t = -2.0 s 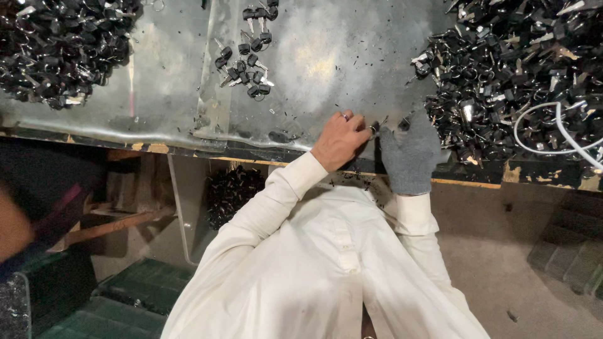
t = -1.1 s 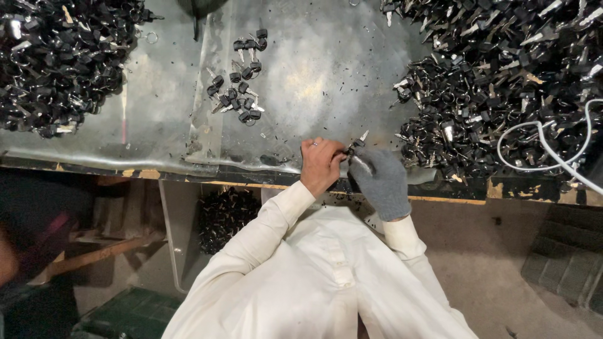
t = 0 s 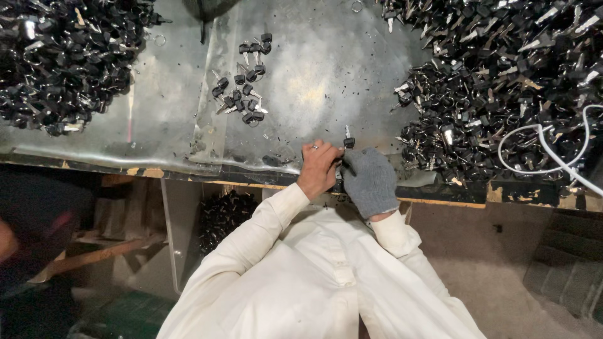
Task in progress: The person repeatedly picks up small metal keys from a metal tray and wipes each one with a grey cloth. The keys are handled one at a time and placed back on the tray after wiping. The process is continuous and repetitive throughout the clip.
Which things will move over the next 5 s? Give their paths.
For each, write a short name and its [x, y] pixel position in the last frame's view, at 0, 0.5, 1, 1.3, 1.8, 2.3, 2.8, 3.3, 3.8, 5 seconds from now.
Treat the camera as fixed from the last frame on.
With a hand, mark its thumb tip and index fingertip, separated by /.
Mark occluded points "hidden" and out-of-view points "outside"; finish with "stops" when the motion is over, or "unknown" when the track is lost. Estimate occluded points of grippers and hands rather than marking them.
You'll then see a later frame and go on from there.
small knife with wrapped handle: [347, 167] [354, 171] [350, 169] [351, 172] [363, 178] [360, 181] [365, 168] [354, 191] [365, 172] [361, 169]
pair of black-headed keys on ring: [347, 145] [347, 148] [346, 151] [330, 143] [337, 163] [331, 184] [345, 182] [359, 180] [357, 146] [354, 151]
left hand: [334, 163]/[342, 152] [331, 159]/[342, 145] [333, 168]/[335, 146] [316, 155]/[323, 144] [329, 172]/[335, 156] [342, 193]/[340, 179] [350, 156]/[357, 143] [353, 182]/[356, 172] [348, 159]/[346, 152] [342, 159]/[344, 155]
right hand: [345, 167]/[344, 153] [351, 172]/[352, 156] [345, 167]/[345, 158] [345, 173]/[350, 158] [361, 162]/[361, 141] [345, 183]/[356, 153] [361, 167]/[369, 148] [345, 186]/[352, 158] [351, 172]/[360, 157] [352, 165]/[359, 155]

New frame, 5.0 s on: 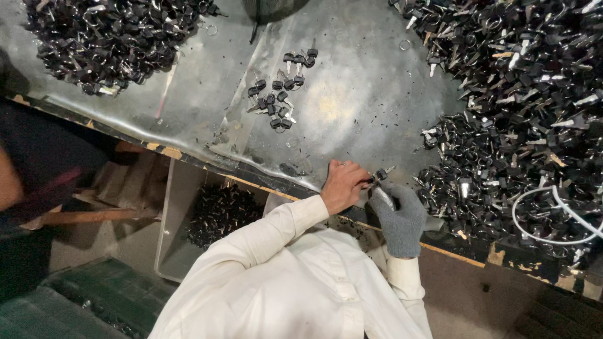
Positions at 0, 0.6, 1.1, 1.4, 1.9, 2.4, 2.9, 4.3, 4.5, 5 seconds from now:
small knife with wrapped handle: [383, 197] [368, 196] [377, 200] [377, 191] [369, 197] [381, 200] [393, 202] [369, 194] stops
pair of black-headed keys on ring: [378, 177] [376, 175] [375, 171] [378, 170] [363, 177] [360, 188] [368, 195] [375, 175] [376, 175] [369, 171]
left hand: [364, 182]/[367, 179] [356, 183]/[368, 176] [357, 182]/[366, 164] [360, 187]/[371, 169] [357, 188]/[367, 171] [369, 196]/[369, 177] [360, 211]/[370, 205] [358, 192]/[364, 185] [351, 187]/[365, 175] [352, 182]/[358, 166]
right hand: [376, 191]/[384, 183] [369, 193]/[370, 185] [372, 199]/[379, 188] [375, 189]/[374, 178] [367, 197]/[371, 182] [364, 202]/[380, 176] [380, 200]/[394, 176] [366, 196]/[370, 187] [364, 193]/[366, 181] [366, 196]/[371, 183]

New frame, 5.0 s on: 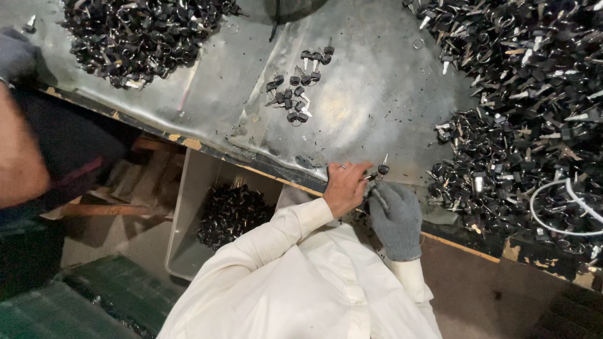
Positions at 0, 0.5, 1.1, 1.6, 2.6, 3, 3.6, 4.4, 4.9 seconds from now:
small knife with wrapped handle: [380, 199] [384, 204] [425, 208] [427, 208] [392, 201] [391, 202] [399, 196] [385, 205] [411, 175]
pair of black-headed keys on ring: [379, 172] [377, 175] [332, 155] [282, 124] stops
pair of black-headed keys on ring: hidden hidden hidden [453, 141] [387, 154] [369, 193] [359, 178] [365, 199] [394, 174]
left hand: [362, 183]/[368, 167] [364, 185]/[371, 174] [335, 155]/[344, 142] [445, 154]/[454, 148] [383, 161]/[388, 150] [375, 205]/[376, 187] [349, 179]/[358, 163] [363, 206]/[370, 198] [379, 180]/[391, 177]
right hand: [376, 196]/[381, 183] [389, 191]/[390, 179] [419, 212]/[432, 182] [418, 211]/[431, 181] [374, 201]/[396, 181] [378, 198]/[392, 182] [382, 194]/[404, 175] [372, 207]/[382, 184] [406, 179]/[432, 166]

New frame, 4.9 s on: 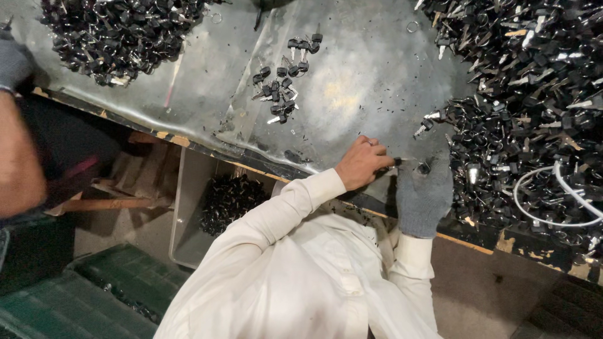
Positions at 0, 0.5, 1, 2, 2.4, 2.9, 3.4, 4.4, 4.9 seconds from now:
small knife with wrapped handle: [412, 163] [382, 184] [383, 173] [378, 181] [378, 178] [376, 188] [379, 193] [399, 192] [391, 202]
pair of black-headed keys on ring: [395, 163] [384, 164] [386, 155] [384, 159] [382, 159] [381, 161] [382, 161] [375, 183] [371, 199]
left hand: [380, 169]/[392, 165] [366, 168]/[372, 165] [367, 171]/[374, 166] [360, 172]/[376, 158] [362, 170]/[374, 163] [363, 168]/[370, 145] [365, 177]/[372, 156] [367, 189]/[381, 172] [371, 207]/[373, 196]
right hand: [407, 168]/[433, 154] [376, 182]/[382, 169] [378, 178]/[383, 165] [380, 180]/[383, 170] [375, 177]/[377, 167] [372, 186]/[379, 173] [374, 180]/[376, 169] [386, 196]/[402, 166] [385, 198]/[395, 173]

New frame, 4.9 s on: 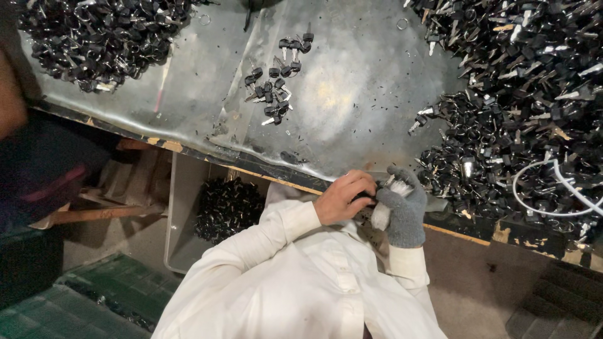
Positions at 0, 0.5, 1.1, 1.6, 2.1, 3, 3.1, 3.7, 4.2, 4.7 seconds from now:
small knife with wrapped handle: [389, 198] [382, 186] [379, 182] [385, 178] [375, 176] [377, 186] [377, 187] [380, 188] [401, 191] [392, 189]
pair of black-headed keys on ring: [368, 195] [379, 165] [379, 162] [374, 157] [372, 157] [373, 154] [374, 157] [368, 156] [384, 179] [380, 162]
left hand: [369, 203]/[371, 192] [368, 169]/[367, 162] [358, 169]/[365, 166] [364, 167]/[368, 161] [361, 171]/[369, 164] [355, 167]/[370, 152] [357, 168]/[367, 148] [352, 164]/[360, 154] [367, 183]/[371, 176] [360, 168]/[363, 150]
right hand: [383, 193]/[392, 168] [378, 183]/[389, 165] [374, 179]/[378, 166] [376, 178]/[386, 166] [370, 178]/[373, 167] [372, 182]/[378, 170] [374, 187]/[381, 172] [375, 186]/[382, 175] [385, 198]/[410, 165] [384, 186]/[399, 170]

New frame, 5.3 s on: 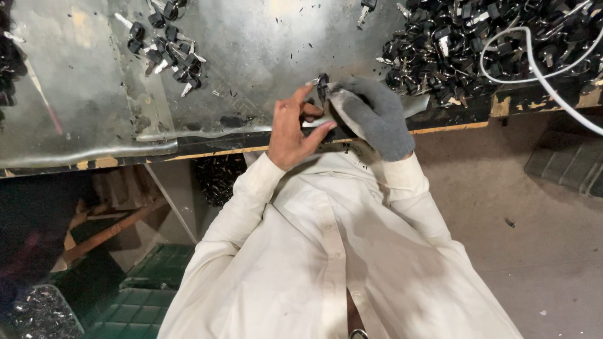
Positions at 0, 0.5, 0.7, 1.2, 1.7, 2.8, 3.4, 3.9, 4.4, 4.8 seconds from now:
small knife with wrapped handle: [343, 111] [358, 94] [336, 116] [324, 104] [339, 111] [346, 119] [350, 128] [349, 102] [348, 104] [334, 107]
pair of black-headed keys on ring: [321, 88] [328, 71] [321, 77] [322, 78] [322, 86] [196, 39] stops
pair of black-headed keys on ring: [367, 8] [367, 8] [367, 8] hidden hidden outside [332, 130] [337, 73] [337, 76] [338, 79]
left hand: [325, 121]/[309, 86] [319, 87]/[319, 69] [313, 93]/[312, 82] [307, 99]/[313, 90] [306, 99]/[307, 95] [369, 18]/outside [323, 140]/[336, 132] [317, 93]/[321, 86] [321, 90]/[320, 82] [310, 99]/[324, 81]
right hand: [347, 97]/[344, 80] [357, 96]/[360, 77] [335, 123]/[336, 103] [325, 112]/[322, 94] [329, 113]/[334, 97] [327, 130]/[344, 98] [328, 139]/[337, 111] [341, 106]/[352, 83] [337, 102]/[344, 88] [332, 108]/[334, 94]

